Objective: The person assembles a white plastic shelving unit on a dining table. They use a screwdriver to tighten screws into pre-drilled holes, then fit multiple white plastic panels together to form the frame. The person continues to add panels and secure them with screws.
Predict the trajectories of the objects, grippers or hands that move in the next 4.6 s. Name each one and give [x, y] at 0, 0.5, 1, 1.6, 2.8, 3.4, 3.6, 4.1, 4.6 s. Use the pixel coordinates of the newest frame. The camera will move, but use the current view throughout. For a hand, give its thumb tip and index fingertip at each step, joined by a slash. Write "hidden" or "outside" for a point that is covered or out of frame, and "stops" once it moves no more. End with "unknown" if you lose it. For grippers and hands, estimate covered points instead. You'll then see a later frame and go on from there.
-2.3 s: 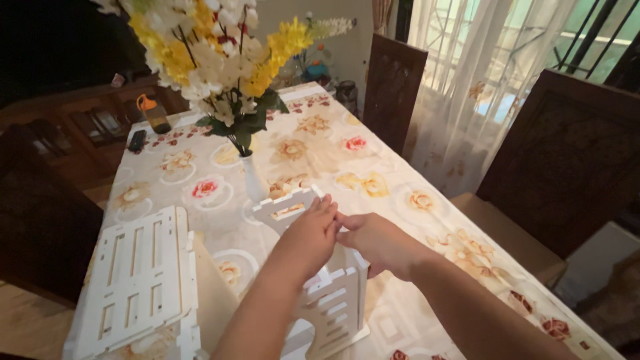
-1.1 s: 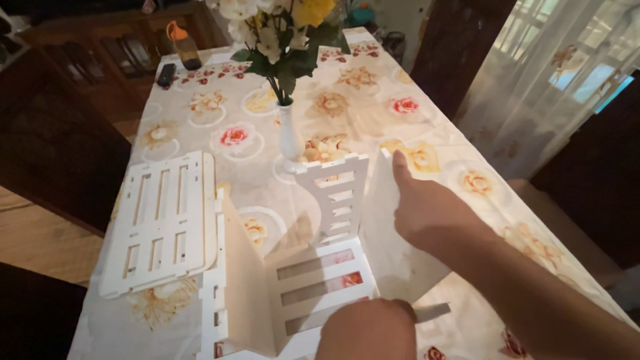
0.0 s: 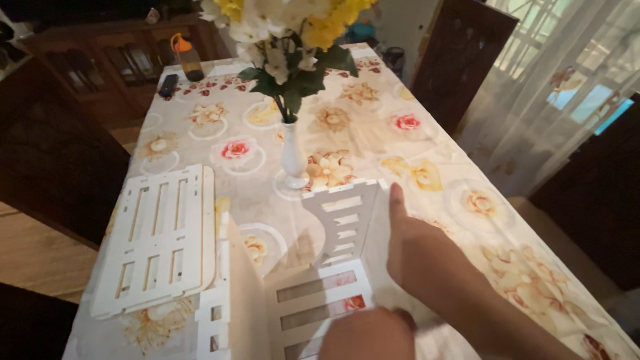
large white slotted panel: [153, 240] [153, 240] [153, 240] [153, 240] [147, 243] outside outside hidden outside
partly assembled white shelf frame: [325, 280] [326, 270] [314, 317] stops
left hand: [412, 350]/[394, 338] [403, 318]/[373, 290] [3, 207]/[87, 181] outside/[26, 298] [103, 277]/[112, 295] outside outside unknown
right hand: [406, 248]/[407, 188] [376, 214]/[412, 169] [281, 139]/[282, 135] [156, 231]/[173, 222] [192, 249]/[213, 254] outside outside unknown

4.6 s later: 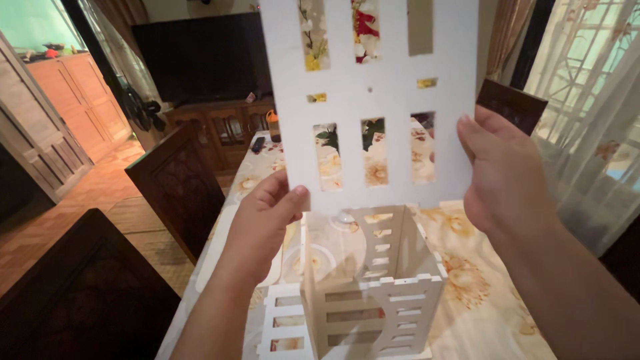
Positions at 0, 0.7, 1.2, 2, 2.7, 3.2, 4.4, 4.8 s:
large white slotted panel: [370, 90] [360, 109] [434, 93] [414, 131] [331, 226] [346, 239] [347, 254] [343, 255]
left hand: [301, 188]/[303, 170] [179, 110]/[238, 99] [263, 175]/[286, 149] [209, 161]/[236, 153] [267, 239]/[283, 227] [254, 263]/[267, 249] [258, 283]/[259, 270] [382, 310]/[373, 293]
right hand: [466, 118]/[450, 109] [497, 144]/[500, 145] [523, 129]/outside [487, 56]/[461, 73] [439, 190]/[470, 189] [438, 214]/[446, 238] [436, 225]/[433, 243] [430, 227]/[430, 246]

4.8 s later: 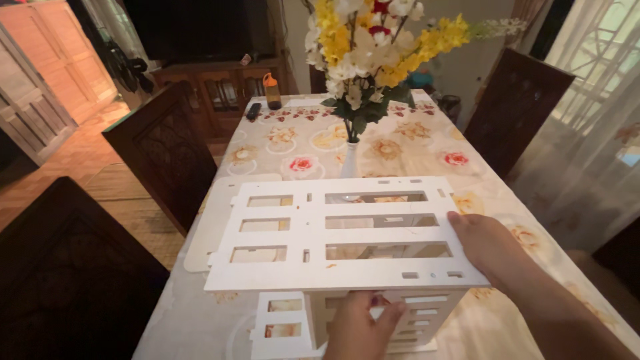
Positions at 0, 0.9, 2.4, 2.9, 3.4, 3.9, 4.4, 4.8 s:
large white slotted panel: [345, 234] [340, 235] [336, 243] [331, 244] [339, 250] [335, 241] [335, 243] [339, 238]
left hand: [394, 304]/[383, 284] [396, 277]/[410, 288] [422, 290]/[420, 264] [413, 284]/[405, 259] [407, 290]/[410, 287] [396, 282]/[408, 302] [400, 297]/[393, 273] [313, 285]/[294, 259]
right hand: [452, 213]/[448, 233] [445, 215]/[460, 238] [419, 242]/[473, 238] [414, 242]/[465, 232] [428, 232]/[461, 234] [432, 220]/[468, 231] [430, 221]/[467, 230] [366, 254]/[387, 211]

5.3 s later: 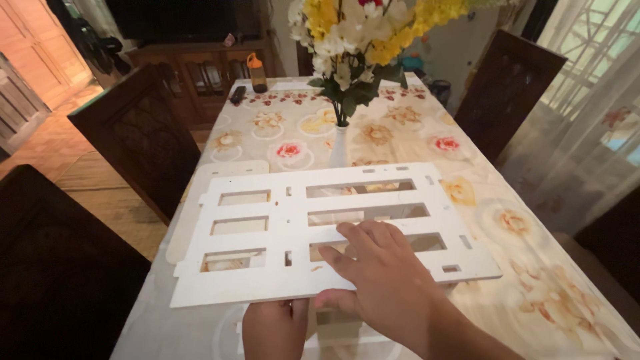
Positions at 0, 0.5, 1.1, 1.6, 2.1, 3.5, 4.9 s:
large white slotted panel: [330, 232] [331, 227] [325, 225] [332, 228] [317, 230] [321, 227] [313, 236]
left hand: [303, 285]/[296, 269] [299, 278]/[290, 263] [296, 285]/[291, 268] [299, 301]/[279, 295] [389, 290]/[376, 259] [380, 267]/[393, 274] [469, 291]/[439, 207]
right hand: [321, 303]/[325, 250] [316, 298]/[330, 253] [315, 297]/[330, 253] [332, 283]/[341, 231] [421, 282]/[416, 250] [453, 220]/[437, 239] [435, 301]/[450, 251]

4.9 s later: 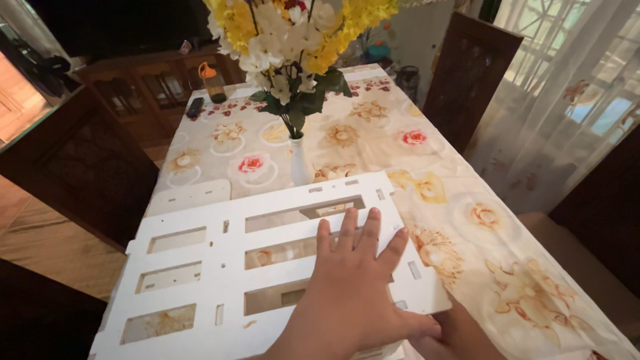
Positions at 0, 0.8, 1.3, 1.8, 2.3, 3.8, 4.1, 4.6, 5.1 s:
large white slotted panel: [268, 274] [267, 270] [274, 266] [280, 274] [291, 274] [295, 257] [299, 252] [297, 256] [295, 256]
left hand: [434, 329]/[398, 230] [430, 314]/[387, 217] [270, 242]/[237, 208] [271, 249]/[238, 218] [253, 342]/[173, 357] [238, 212]/[226, 218] [239, 212]/[226, 220] [241, 214]/[228, 225] [224, 213]/[229, 222]
right hand: [411, 325]/[422, 267] [408, 241]/[401, 227] [356, 232]/[371, 185] [348, 240]/[366, 195] [331, 216]/[345, 178] [352, 175]/[357, 183] [350, 175]/[360, 183] [312, 191]/[322, 197] [314, 191]/[334, 203]

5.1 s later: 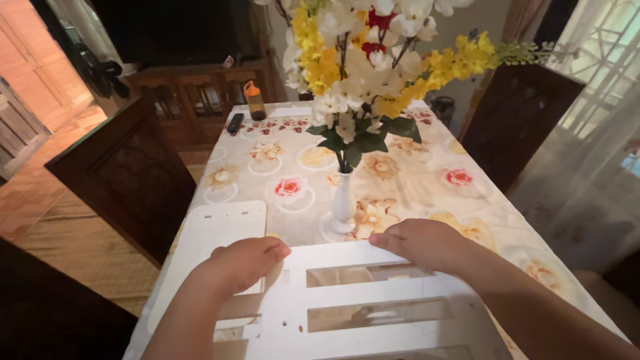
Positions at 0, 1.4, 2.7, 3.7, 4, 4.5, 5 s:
large white slotted panel: [340, 302] [349, 312] [346, 319] stops
stars-and-stripes screwdriver: hidden hidden outside outside outside [475, 290] [383, 216]
small metal screw: hidden hidden hidden hidden outside [272, 356] [299, 314]
left hand: [283, 252]/[282, 259] [287, 268]/[264, 234] outside outside outside [291, 332]/[295, 325] [292, 328]/[289, 304]
right hand: [377, 241]/[392, 254] [412, 273]/[407, 230] outside outside outside [551, 272]/[508, 265] [408, 187]/[402, 196]

